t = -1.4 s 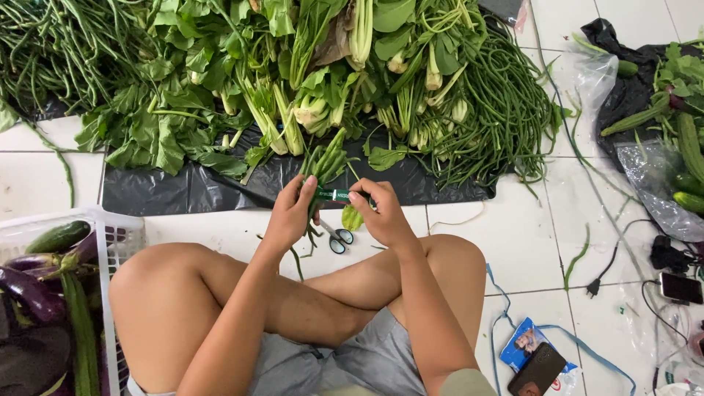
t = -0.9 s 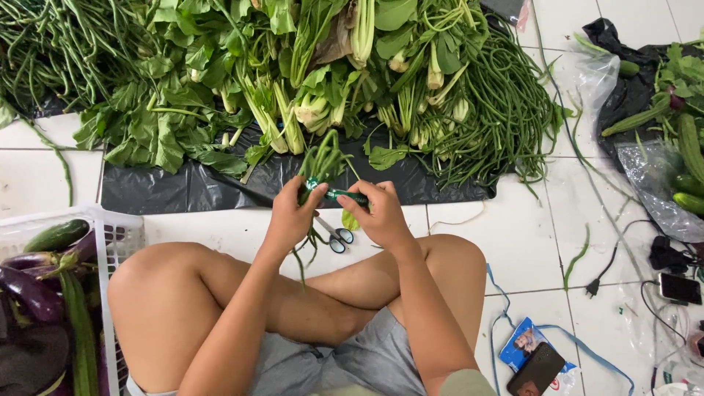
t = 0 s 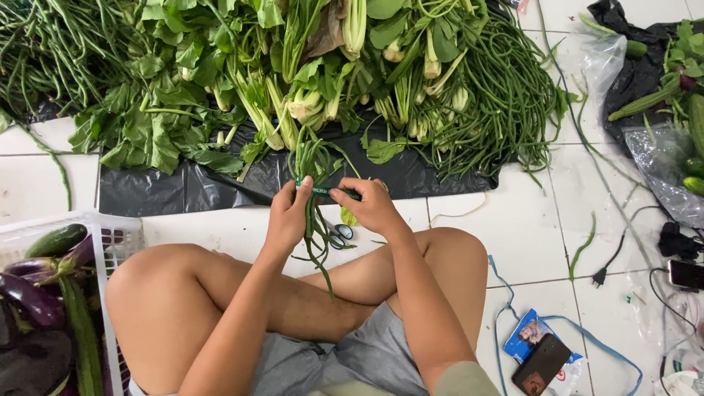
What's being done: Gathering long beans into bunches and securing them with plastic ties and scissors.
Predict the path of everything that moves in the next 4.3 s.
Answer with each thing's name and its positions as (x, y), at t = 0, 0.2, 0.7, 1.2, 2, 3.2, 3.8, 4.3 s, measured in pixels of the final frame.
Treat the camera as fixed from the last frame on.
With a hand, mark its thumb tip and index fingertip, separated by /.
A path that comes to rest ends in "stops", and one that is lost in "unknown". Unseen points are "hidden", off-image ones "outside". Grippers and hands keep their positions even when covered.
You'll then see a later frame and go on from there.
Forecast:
bunch of long beans: (309, 196) (309, 197) (293, 192) (287, 190) (293, 190) (302, 189) (292, 186) (288, 201)
roll of green printed tape: (350, 195) (350, 190) (320, 195) (318, 189) (329, 190) (336, 185) (334, 191) (341, 208)
scissors with black and blue handles: (336, 232) (336, 232) (335, 232) (358, 229) (329, 234) (326, 227) (331, 225) (359, 212)
left hand: (307, 177)/(311, 202) (304, 179)/(313, 200) (287, 174)/(295, 195) (282, 172)/(292, 192) (293, 173)/(283, 177) (303, 178)/(300, 183) (292, 167)/(303, 176) (301, 178)/(304, 192)
right hand: (336, 191)/(342, 204) (330, 187)/(337, 183) (333, 235)/(346, 228) (367, 245)/(376, 241) (333, 225)/(327, 254) (332, 218)/(325, 245) (334, 220)/(330, 245) (363, 223)/(373, 224)

